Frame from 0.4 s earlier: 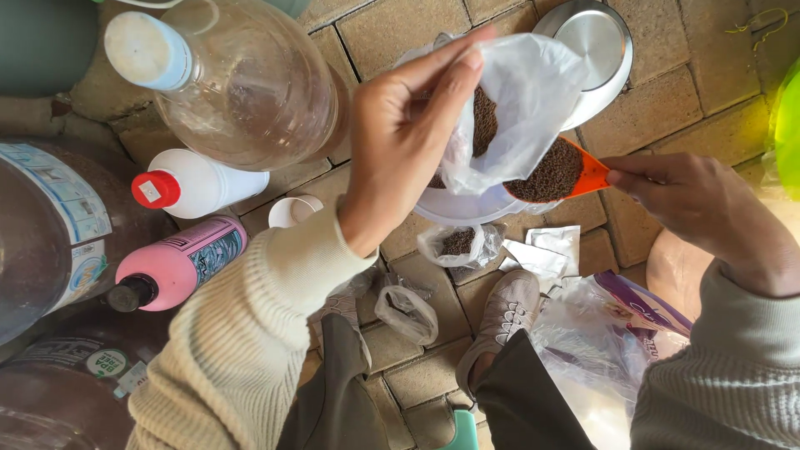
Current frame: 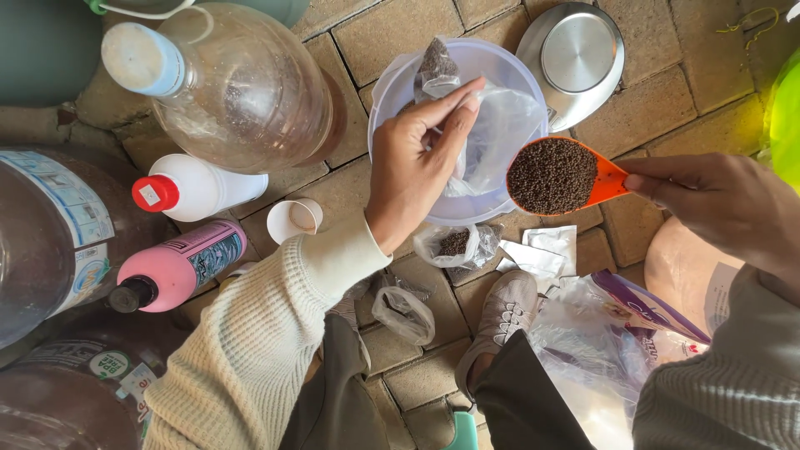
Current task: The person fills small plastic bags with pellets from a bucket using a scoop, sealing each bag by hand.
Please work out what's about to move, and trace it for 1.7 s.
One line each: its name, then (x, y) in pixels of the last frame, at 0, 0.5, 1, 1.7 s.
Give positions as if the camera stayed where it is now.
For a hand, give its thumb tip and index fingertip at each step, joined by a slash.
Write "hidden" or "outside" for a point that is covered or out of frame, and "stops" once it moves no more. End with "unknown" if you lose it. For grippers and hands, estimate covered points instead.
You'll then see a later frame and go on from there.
orange plastic scoop: (569, 176) (550, 159) (490, 130) (413, 175)
small clear plastic bag with pellets: (481, 129) (491, 153) (466, 133) (353, 232)
left hand: (476, 110)/(484, 81) (503, 136)/(510, 108) (429, 106)/(441, 90) (282, 227)/(306, 216)
right hand: (633, 183)/(630, 170) (620, 156)/(614, 152) (529, 150)/(522, 114) (448, 176)/(439, 158)

